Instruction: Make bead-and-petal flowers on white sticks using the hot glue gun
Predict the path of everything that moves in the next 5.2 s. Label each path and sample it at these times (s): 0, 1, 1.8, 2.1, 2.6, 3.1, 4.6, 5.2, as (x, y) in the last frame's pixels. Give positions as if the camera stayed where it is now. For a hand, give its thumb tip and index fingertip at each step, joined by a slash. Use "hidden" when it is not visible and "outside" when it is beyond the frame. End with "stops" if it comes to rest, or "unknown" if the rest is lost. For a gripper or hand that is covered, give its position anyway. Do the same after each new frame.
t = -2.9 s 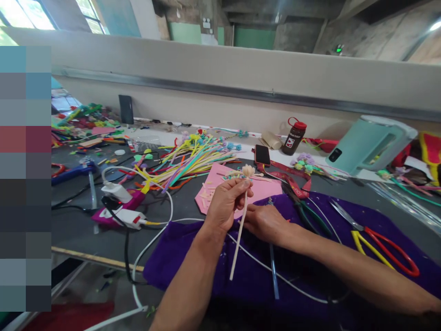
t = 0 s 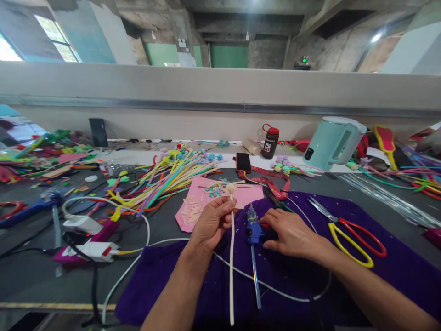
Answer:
white stick with cream flower head: (232, 250) (237, 247) (238, 244) (237, 245) (237, 244) (236, 244) (235, 247) (217, 254)
blue hot glue gun: (254, 228) (271, 213) (272, 213) (271, 213) (269, 215) (270, 215) (247, 224) (247, 224)
left hand: (237, 204)/(233, 204) (237, 202)/(235, 205) (240, 205)/(237, 208) (240, 205)/(238, 209) (240, 205)/(236, 211) (241, 206)/(237, 211) (241, 208)/(239, 212) (247, 215)/(246, 221)
right hand: (266, 244)/(262, 226) (274, 228)/(260, 230) (273, 228)/(265, 234) (272, 227)/(268, 239) (271, 229)/(269, 243) (272, 229)/(268, 239) (246, 215)/(243, 217) (263, 202)/(259, 203)

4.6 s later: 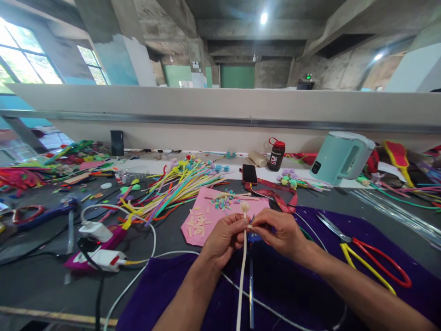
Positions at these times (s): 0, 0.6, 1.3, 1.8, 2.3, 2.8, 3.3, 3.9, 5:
white stick with cream flower head: (243, 263) (224, 270) (222, 272) (221, 272) (220, 272) (224, 270) (242, 260) (241, 260) (238, 261)
left hand: (249, 221)/(247, 225) (255, 229)/(254, 235) (258, 237)/(257, 243) (258, 238)/(256, 244) (258, 238)/(257, 245) (257, 232)/(255, 239) (253, 223)/(249, 231) (254, 224)/(249, 231) (255, 227)/(252, 233)
right hand: (254, 229)/(251, 231) (272, 216)/(268, 217) (267, 225)/(263, 228) (267, 225)/(264, 227) (268, 225)/(263, 229) (272, 217)/(262, 213) (260, 221)/(259, 222) (262, 213)/(260, 218) (262, 215)/(263, 221)

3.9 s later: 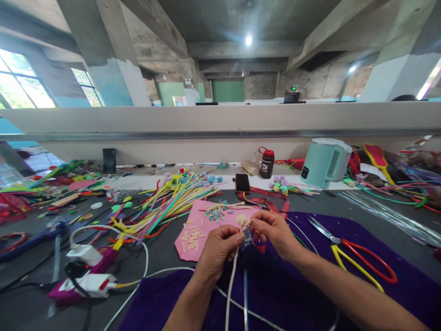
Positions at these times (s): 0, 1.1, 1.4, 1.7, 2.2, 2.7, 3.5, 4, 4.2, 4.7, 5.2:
white stick with cream flower head: (233, 271) (231, 273) (231, 273) (232, 271) (238, 270) (242, 270) (242, 270) (241, 271) (240, 271) (227, 280) (230, 285)
left hand: (244, 233)/(241, 241) (247, 237)/(244, 242) (247, 237)/(244, 243) (246, 235)/(243, 240) (241, 231)/(240, 237) (238, 228)/(238, 225) (237, 228)/(240, 233) (236, 229)/(237, 233) (236, 229)/(237, 235) (242, 234)/(239, 240) (243, 241)/(243, 244)
right hand: (252, 222)/(251, 227) (252, 224)/(254, 229) (252, 224)/(253, 228) (254, 219)/(253, 230) (238, 239)/(240, 248) (238, 239)/(243, 248) (236, 242)/(242, 250) (235, 241)/(241, 249) (233, 242)/(239, 251) (249, 226)/(244, 221) (248, 235)/(242, 235)

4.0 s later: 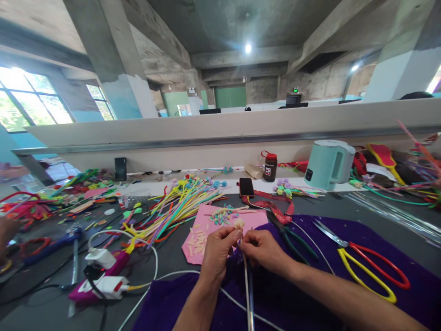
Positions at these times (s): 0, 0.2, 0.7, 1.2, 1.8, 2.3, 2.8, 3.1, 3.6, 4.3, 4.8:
white stick with cream flower head: (246, 273) (245, 274) (233, 281) (236, 287) (230, 292) (232, 292) (231, 289) (228, 285) (226, 280) (235, 278) (235, 277)
left hand: (241, 232)/(242, 236) (241, 232)/(241, 238) (246, 237)/(244, 243) (247, 244)/(248, 247) (248, 245)/(248, 248) (251, 243)/(247, 254) (250, 243)/(246, 252) (246, 240)/(244, 247) (245, 238)/(241, 245) (247, 234)/(243, 242) (249, 235)/(244, 244)
right hand: (240, 244)/(245, 252) (238, 244)/(244, 254) (252, 229)/(247, 224) (252, 238)/(246, 238) (253, 239)/(248, 240) (255, 239)/(251, 243) (253, 239)/(249, 242) (259, 221)/(251, 215) (257, 227)/(253, 226) (254, 232)/(251, 234) (253, 231)/(252, 234)

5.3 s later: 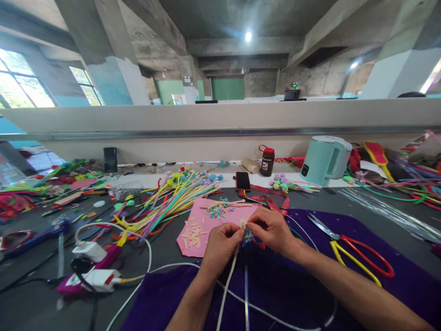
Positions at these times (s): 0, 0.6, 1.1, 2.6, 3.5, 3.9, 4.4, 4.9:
white stick with cream flower head: (230, 271) (227, 268) (245, 264) (244, 264) (249, 265) stops
left hand: (246, 231)/(242, 238) (236, 227)/(235, 234) (237, 226)/(240, 227) (236, 225)/(237, 226) (236, 224)/(237, 227) (235, 226)/(234, 230) (241, 231)/(239, 219) (235, 225)/(238, 234)
right hand: (251, 225)/(249, 228) (251, 223)/(252, 230) (239, 236)/(242, 246) (235, 233)/(240, 243) (235, 234)/(241, 243) (235, 234)/(240, 244) (240, 229)/(242, 241) (240, 231)/(239, 244)

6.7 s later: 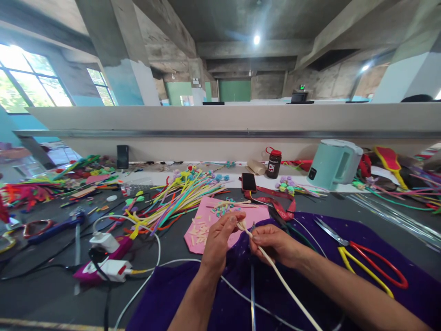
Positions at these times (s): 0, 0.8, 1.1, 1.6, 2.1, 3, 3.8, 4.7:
white stick with cream flower head: (276, 268) (263, 264) (251, 261) (238, 267) (228, 262) (227, 250) (230, 266) (231, 267)
blue hot glue gun: (252, 250) (252, 250) (252, 250) (252, 250) (252, 250) (252, 250) (262, 221) (260, 229)
left hand: (235, 218)/(245, 216) (248, 226)/(248, 225) (237, 220)/(239, 222) (234, 219)/(238, 220) (233, 216)/(233, 217) (220, 215)/(221, 214) (228, 221)/(227, 225) (232, 224)/(231, 229)
right hand: (254, 239)/(253, 250) (247, 231)/(254, 244) (253, 224)/(253, 232) (258, 226)/(262, 232) (268, 221)/(267, 223) (272, 261)/(269, 248) (267, 234)/(255, 234) (264, 245)/(257, 249)

